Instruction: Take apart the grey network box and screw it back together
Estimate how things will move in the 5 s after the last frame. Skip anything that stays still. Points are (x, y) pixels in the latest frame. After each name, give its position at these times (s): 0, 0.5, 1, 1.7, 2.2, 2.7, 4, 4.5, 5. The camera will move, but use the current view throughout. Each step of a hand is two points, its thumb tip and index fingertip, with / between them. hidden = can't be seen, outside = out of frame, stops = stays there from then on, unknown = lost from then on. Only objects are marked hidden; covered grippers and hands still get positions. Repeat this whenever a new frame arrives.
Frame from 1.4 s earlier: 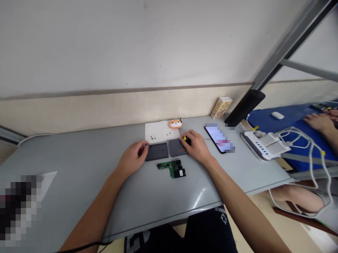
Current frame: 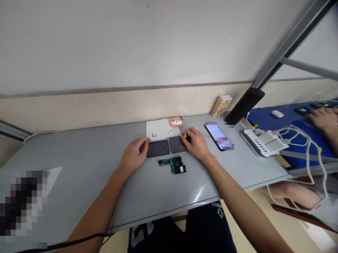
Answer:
black and yellow screwdriver: (188, 138) (191, 135) (191, 136) (190, 146) (186, 165) (185, 168) (184, 172) (171, 145) (170, 149)
green circuit board: (174, 164) (174, 164) (174, 164) (174, 164) (172, 166) (172, 166) (172, 165) (159, 144) (158, 147)
right hand: (183, 136)/(181, 137) (185, 134)/(183, 135) (185, 134)/(184, 136) (184, 145)/(182, 144) (177, 171)/(175, 161) (175, 180)/(173, 165) (175, 180)/(175, 167) (166, 150)/(166, 145) (162, 153)/(162, 146)

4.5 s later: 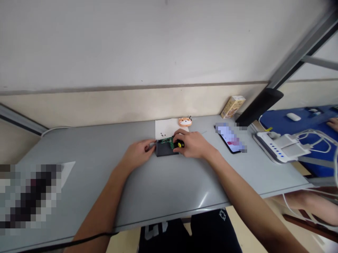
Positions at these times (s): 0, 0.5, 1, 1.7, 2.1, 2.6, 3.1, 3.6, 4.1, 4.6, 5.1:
black and yellow screwdriver: (181, 144) (179, 149) (179, 149) (206, 128) (193, 129) (198, 127) (193, 133) (192, 133) (191, 131) (189, 133) (189, 134)
green circuit board: (168, 143) (167, 146) (168, 147) (172, 147) stops
left hand: (154, 146)/(158, 142) (154, 147)/(157, 143) (155, 147)/(158, 143) (173, 153)/(173, 138) (173, 153)/(173, 138) (173, 153)/(172, 138) (169, 144)/(169, 145) (169, 144)/(169, 145) (170, 144)/(170, 146) (174, 150)/(173, 140) (175, 155)/(174, 139)
right hand: (175, 149)/(176, 144) (171, 152)/(172, 145) (172, 155)/(172, 147) (217, 114)/(204, 123) (192, 122)/(190, 129) (209, 114)/(198, 126) (200, 118)/(193, 131) (199, 118)/(192, 132) (195, 122)/(194, 125) (191, 126)/(191, 127) (191, 127)/(191, 128)

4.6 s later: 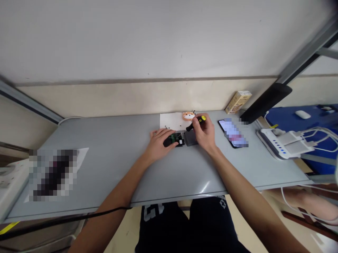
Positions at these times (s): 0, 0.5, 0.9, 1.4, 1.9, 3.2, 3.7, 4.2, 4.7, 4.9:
black and yellow screwdriver: (192, 126) (192, 127) (191, 128) (190, 127) (190, 127) (185, 119) (186, 119) (185, 121) (185, 121) (189, 120)
left hand: (177, 142)/(176, 132) (177, 147)/(177, 131) (176, 145)/(177, 132) (176, 145)/(176, 132) (176, 145)/(177, 133) (176, 145)/(177, 140) stops
right hand: (194, 118)/(193, 120) (193, 120)/(194, 121) (191, 121)/(192, 123) (191, 121)/(193, 122) (191, 120)/(193, 122) (193, 107)/(182, 111) (194, 105)/(184, 112) (190, 108)/(188, 115) (189, 108)/(188, 114) (194, 106)/(190, 115)

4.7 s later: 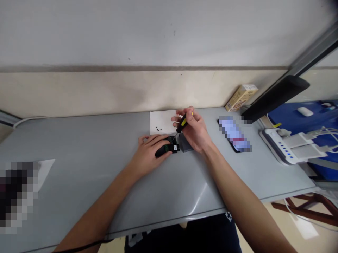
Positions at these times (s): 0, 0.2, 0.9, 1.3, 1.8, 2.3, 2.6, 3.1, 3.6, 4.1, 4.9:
black and yellow screwdriver: (181, 126) (186, 124) (183, 122) (182, 123) (180, 125) (182, 125) (180, 123) (192, 113) (183, 117) (178, 121) (174, 124)
left hand: (170, 151)/(170, 145) (170, 151)/(170, 145) (169, 151)/(170, 145) (169, 150)/(170, 145) (169, 151)/(171, 145) (169, 151)/(170, 145) (169, 151)/(171, 145) (159, 143)/(165, 140) (157, 139)/(159, 134) (156, 138)/(157, 138) (147, 137)/(154, 135)
right hand: (187, 109)/(185, 116) (193, 105)/(187, 117) (193, 105)/(184, 111) (193, 104)/(181, 111) (186, 109)/(183, 117) (188, 108)/(187, 117) (185, 110)/(176, 115) (199, 104)/(196, 109) (195, 104)/(188, 111) (189, 107)/(181, 114) (181, 112)/(176, 116)

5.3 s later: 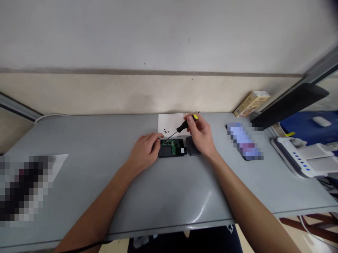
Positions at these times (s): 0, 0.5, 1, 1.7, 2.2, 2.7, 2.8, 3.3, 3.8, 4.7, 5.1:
black and yellow screwdriver: (182, 127) (181, 128) (177, 130) (165, 124) (173, 129) (177, 128) (178, 124) (175, 125) (180, 127) (204, 151) (192, 154)
grey vented box cover: (193, 147) (193, 147) (193, 147) (193, 147) (193, 147) (193, 147) (193, 147) (193, 147) (193, 147) (192, 153) (178, 153)
left hand: (159, 141)/(164, 138) (160, 142)/(166, 142) (160, 143)/(166, 141) (160, 143)/(165, 143) (161, 143)/(166, 142) (160, 142)/(166, 142) (160, 142)/(165, 141) (160, 143)/(165, 141) (161, 143)/(166, 142) (172, 166)/(173, 143) (172, 164)/(174, 140)
right hand: (189, 117)/(184, 120) (188, 118)/(183, 121) (180, 121)/(178, 124) (159, 117)/(170, 123) (174, 113)/(170, 114) (187, 107)/(179, 114) (191, 105)/(176, 109) (187, 108)/(175, 110) (188, 112)/(179, 106) (200, 165)/(188, 144) (177, 157)/(171, 143)

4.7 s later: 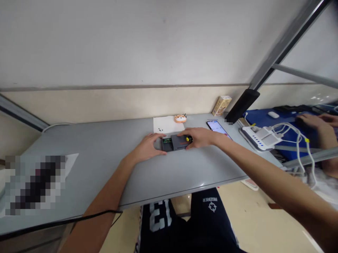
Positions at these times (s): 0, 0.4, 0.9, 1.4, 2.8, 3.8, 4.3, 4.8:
black and yellow screwdriver: (190, 139) (179, 139) (181, 124) (178, 125) (182, 127) (182, 123) (197, 123) (197, 123)
dark grey box base tray: (167, 145) hidden hidden hidden (171, 139) (170, 139) hidden hidden
grey vented box cover: (181, 142) (170, 142) (172, 142) (171, 141) (170, 137) (169, 137) (175, 137) (174, 136)
left hand: (166, 154)/(166, 137) (167, 154)/(167, 135) (167, 147)/(168, 138) (161, 139)/(164, 138) (161, 140)/(162, 138) (158, 139)/(162, 138) (173, 137)/(177, 135) (174, 136)/(178, 134)
right hand: (188, 150)/(177, 137) (169, 142)/(164, 134) (189, 116)/(181, 124) (182, 117)/(178, 126) (189, 114)/(185, 124) (190, 114)/(183, 122) (204, 109)/(201, 119) (204, 108)/(199, 120)

